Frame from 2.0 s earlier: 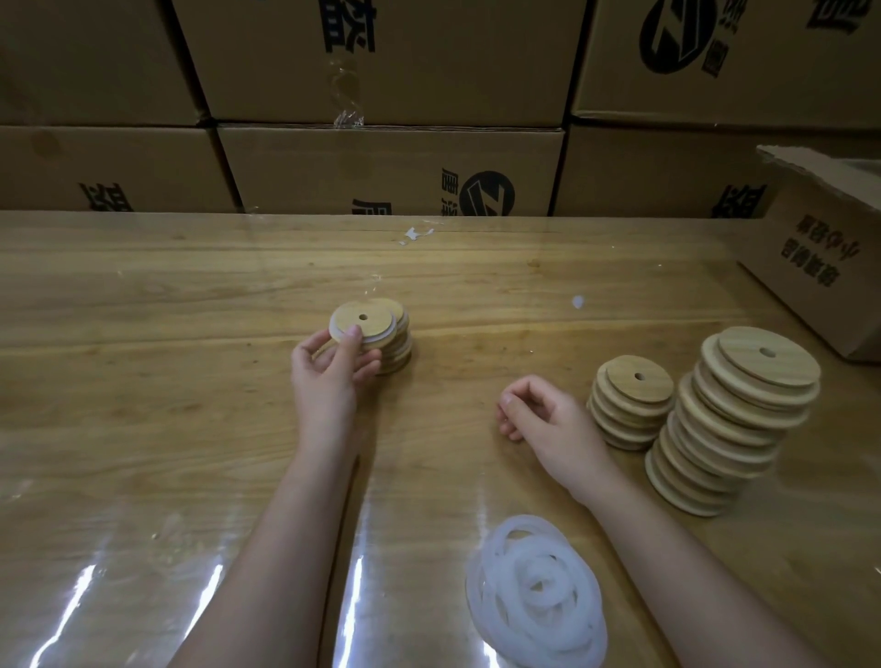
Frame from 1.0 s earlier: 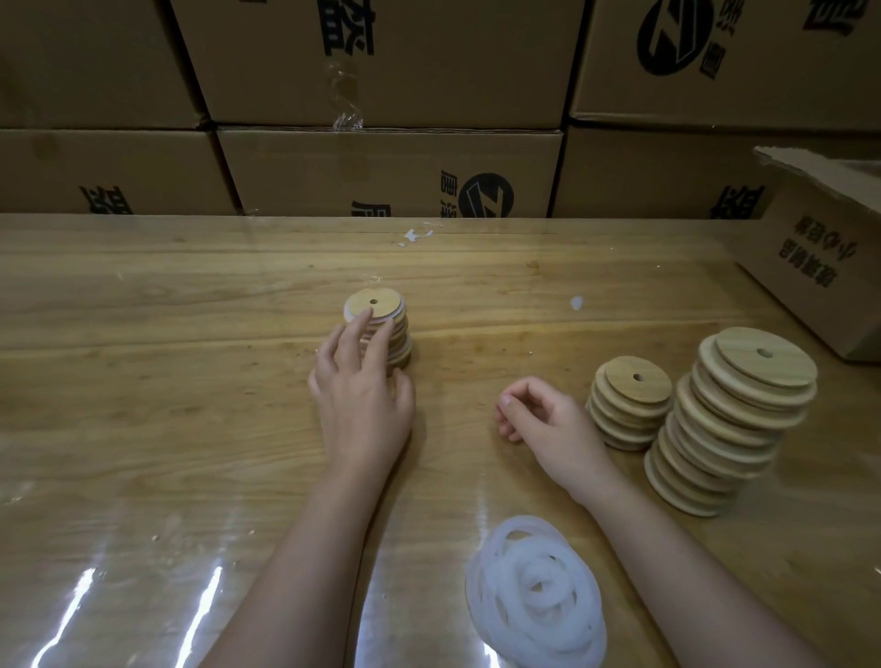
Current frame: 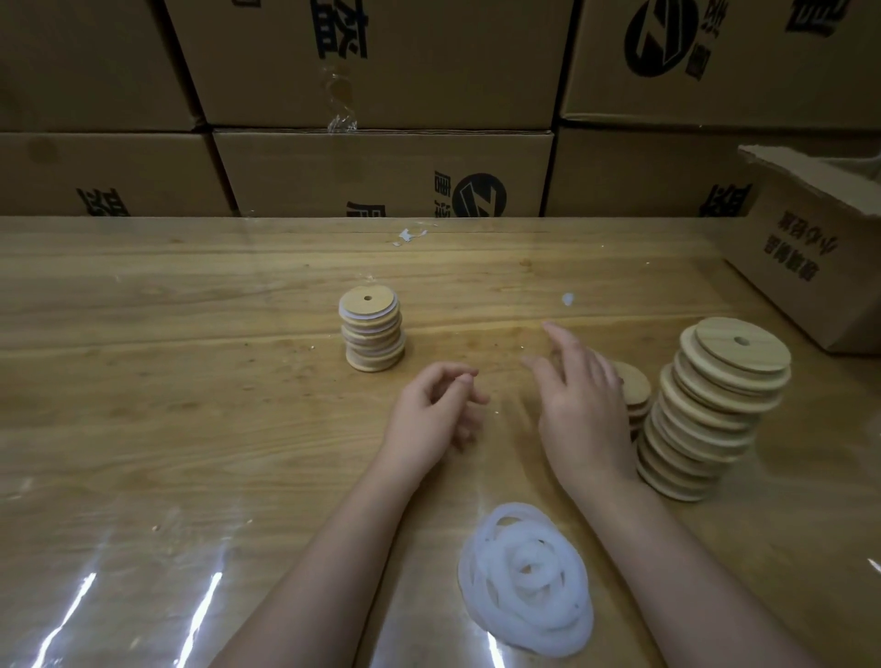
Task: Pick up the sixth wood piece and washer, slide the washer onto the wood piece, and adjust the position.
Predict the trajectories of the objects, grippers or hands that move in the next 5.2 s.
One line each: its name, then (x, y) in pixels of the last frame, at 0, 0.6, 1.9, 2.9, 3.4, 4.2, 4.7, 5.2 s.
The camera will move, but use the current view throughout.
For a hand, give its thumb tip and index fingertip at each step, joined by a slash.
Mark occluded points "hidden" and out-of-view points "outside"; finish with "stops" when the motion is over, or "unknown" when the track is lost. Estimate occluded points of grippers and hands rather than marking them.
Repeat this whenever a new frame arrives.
round wooden lid: (628, 384) (467, 385) (465, 380) (472, 363) (488, 382) (490, 382) (486, 379) (484, 377)
pile of white washers: (526, 578) (526, 578) (508, 559) (485, 464) stops
white silicone washer: hidden hidden hidden (473, 409) (494, 393) (491, 393) (487, 389) (486, 385)
left hand: (465, 377)/(479, 376) (457, 367)/(462, 361) (448, 359)/(450, 353) (463, 375)/(460, 342) (481, 376)/(489, 352) (468, 369)/(473, 366) (458, 367)/(465, 369) (454, 365)/(461, 369)
right hand: (549, 384)/(532, 369) (491, 406)/(467, 400) (494, 524)/(490, 505) (487, 394)/(492, 380) (510, 376)/(510, 377) stops

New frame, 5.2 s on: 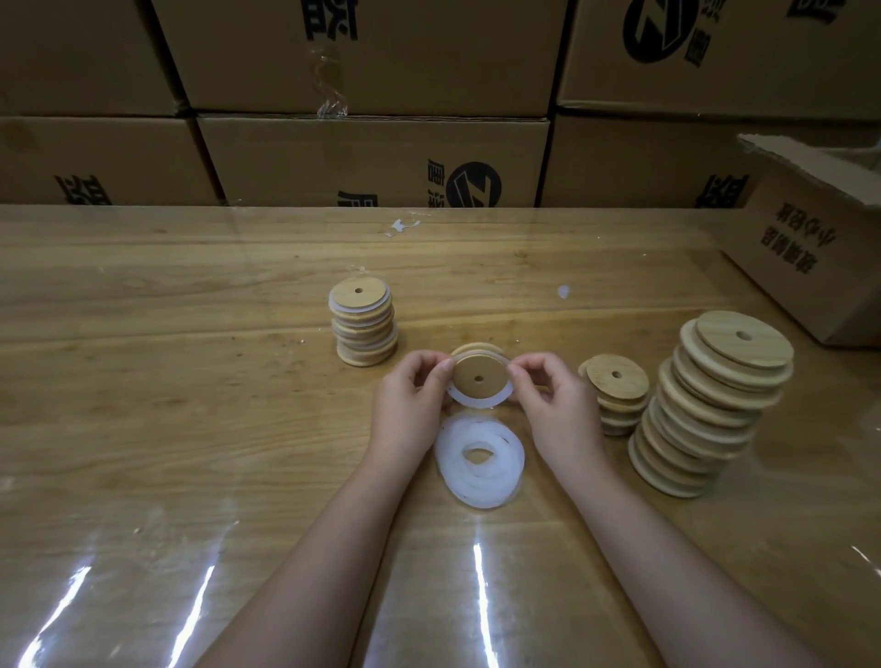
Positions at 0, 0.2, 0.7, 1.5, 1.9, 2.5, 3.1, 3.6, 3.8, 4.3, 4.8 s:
left hand: (448, 359)/(455, 364) (445, 361)/(453, 364) (440, 359)/(447, 369) (438, 368)/(445, 374) (435, 371)/(439, 373) (438, 377)/(440, 382) (469, 381)/(464, 361) (468, 390)/(469, 356) (470, 383)/(468, 357) (464, 383)/(462, 357) (464, 387)/(465, 369)
right hand: (511, 367)/(508, 368) (510, 371)/(507, 371) (508, 376)/(506, 378) (503, 382)/(506, 381) (501, 387)/(505, 387) (500, 386)/(502, 385) (502, 383)/(501, 379) (503, 380)/(503, 374) (506, 379)/(505, 372) (505, 383)/(507, 379) (488, 390)/(502, 371)

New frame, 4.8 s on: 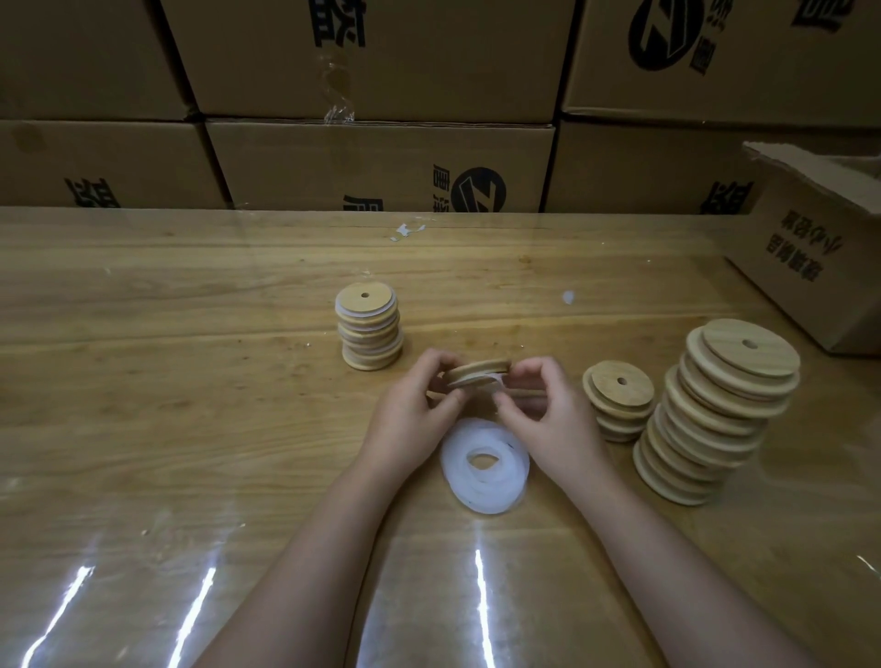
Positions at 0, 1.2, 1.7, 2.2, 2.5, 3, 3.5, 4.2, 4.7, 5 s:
left hand: (469, 392)/(470, 374) (466, 389)/(472, 368) (452, 395)/(458, 368) (458, 390)/(466, 367) (473, 386)/(471, 365) (472, 385)/(469, 356) stops
right hand: (493, 396)/(507, 377) (508, 386)/(503, 384) (502, 389)/(495, 383) (508, 381)/(505, 376) (507, 381)/(505, 377) (509, 385)/(506, 384) (509, 382)/(505, 382) (501, 391)/(511, 371) (509, 387)/(517, 372) (511, 384)/(519, 374)

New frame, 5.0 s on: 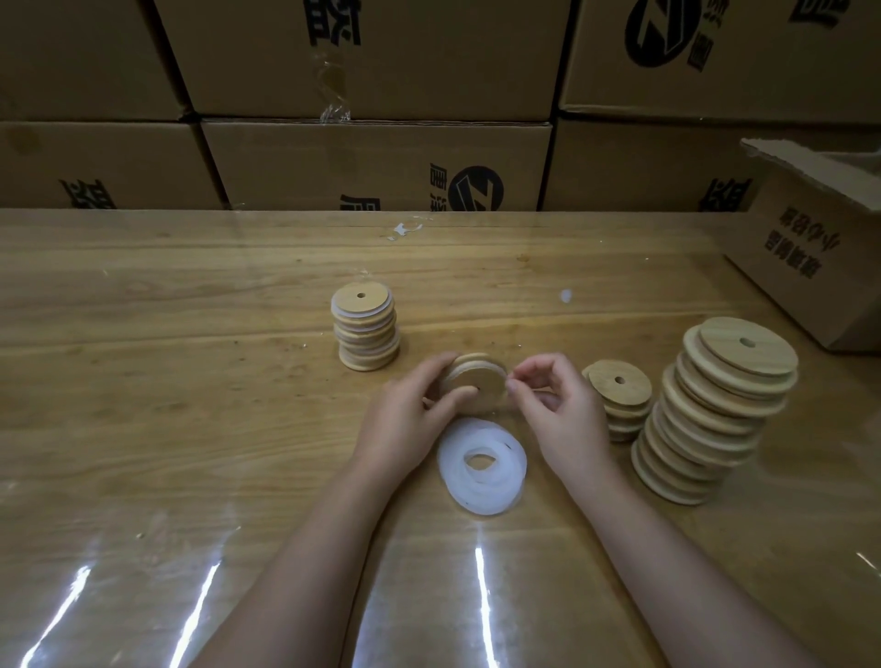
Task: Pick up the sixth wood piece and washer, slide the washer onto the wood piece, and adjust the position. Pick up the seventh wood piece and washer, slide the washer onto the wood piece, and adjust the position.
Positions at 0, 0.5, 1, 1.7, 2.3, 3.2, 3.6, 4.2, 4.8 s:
round wooden lid: (472, 383) (459, 377) (468, 375) (454, 354) (329, 305) (357, 290) stops
round wooden lid: (618, 384) (618, 384) (618, 384) (618, 384) (618, 384) (618, 384) (618, 384) (621, 381) (492, 382)
white silicone washer: (474, 386) (460, 377) (468, 377) (454, 357) (329, 308) (357, 295) stops
left hand: (470, 388)/(462, 356) (442, 357)/(448, 347) (456, 374)/(458, 348) (428, 349)/(435, 330) (329, 314)/(300, 305) (378, 372)/(384, 323) (383, 367)/(375, 318) (488, 396)/(502, 398) (458, 371)/(474, 363)
right hand: (508, 383)/(516, 374) (474, 407)/(479, 352) (491, 389)/(485, 356) (488, 394)/(483, 348) (490, 397)/(480, 369) (490, 398)/(479, 374) (500, 392)/(482, 384) (552, 388)/(538, 340) (456, 429)/(424, 398)

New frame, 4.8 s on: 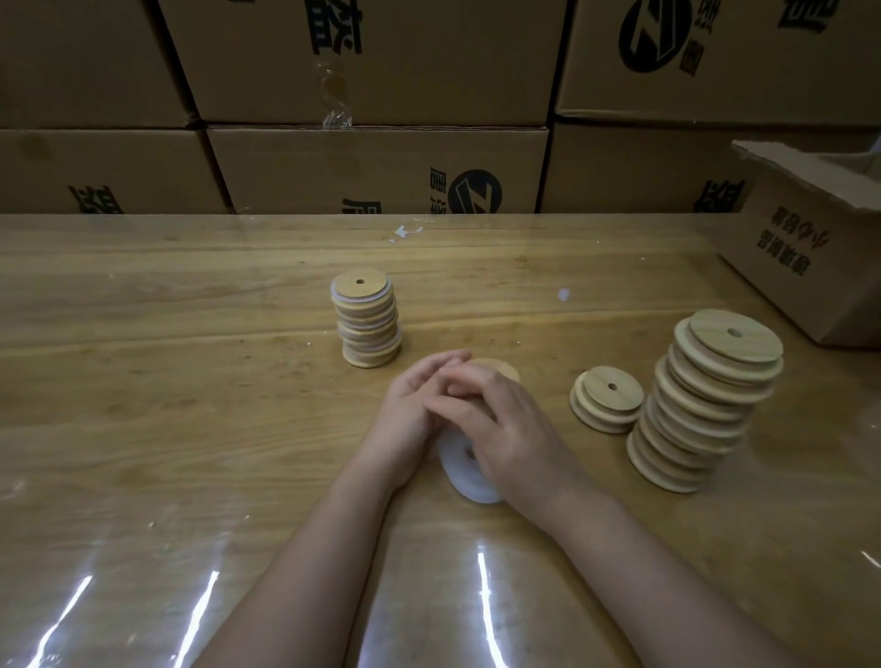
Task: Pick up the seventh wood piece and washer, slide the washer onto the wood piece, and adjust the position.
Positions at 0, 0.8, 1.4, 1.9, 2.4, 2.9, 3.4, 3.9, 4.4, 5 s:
round wooden lid: (491, 375) (448, 351) (477, 375) (486, 377) (488, 382) (483, 380) (480, 376) (476, 374) stops
left hand: (459, 365)/(474, 357) (439, 350)/(436, 342) (471, 376)/(463, 353) (480, 377)/(480, 371) (472, 366)/(477, 364) (466, 365)/(468, 366) (455, 361)/(456, 371) (450, 362)/(449, 375) (454, 361)/(459, 336) (459, 366)/(461, 348)
right hand: (457, 420)/(425, 390) (463, 438)/(456, 432) (502, 371)/(507, 371) (505, 372)/(506, 371) (513, 367)/(511, 367) (511, 372)/(509, 368) (509, 372)/(509, 369) (506, 374)/(507, 378) stops

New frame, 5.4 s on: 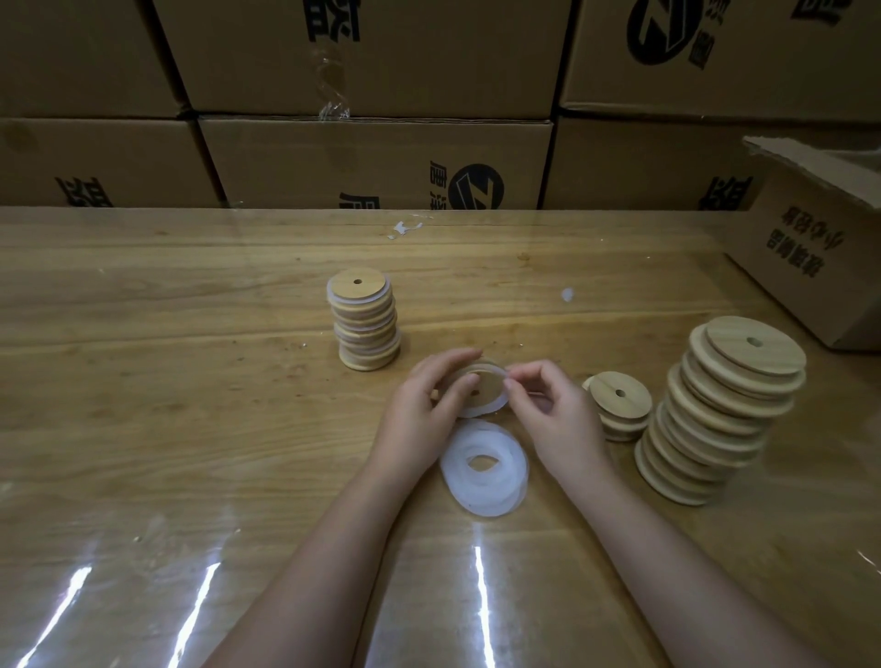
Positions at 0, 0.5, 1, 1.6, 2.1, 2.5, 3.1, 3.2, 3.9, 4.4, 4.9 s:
left hand: (474, 375)/(483, 348) (474, 381)/(481, 349) (465, 379)/(471, 349) (477, 386)/(469, 360) (469, 385)/(476, 351) (465, 385)/(469, 348) (482, 390)/(468, 364) (485, 391)/(482, 364) (473, 384)/(472, 361) (471, 383)/(469, 355) (468, 380)/(474, 353)
right hand: (503, 382)/(505, 379) (511, 380)/(515, 377) (510, 379)/(513, 373) (498, 383)/(511, 373) (509, 380)/(510, 374) (507, 379)/(507, 374) (483, 396)/(500, 381) (491, 393)/(501, 383) (507, 387)/(504, 379) stops

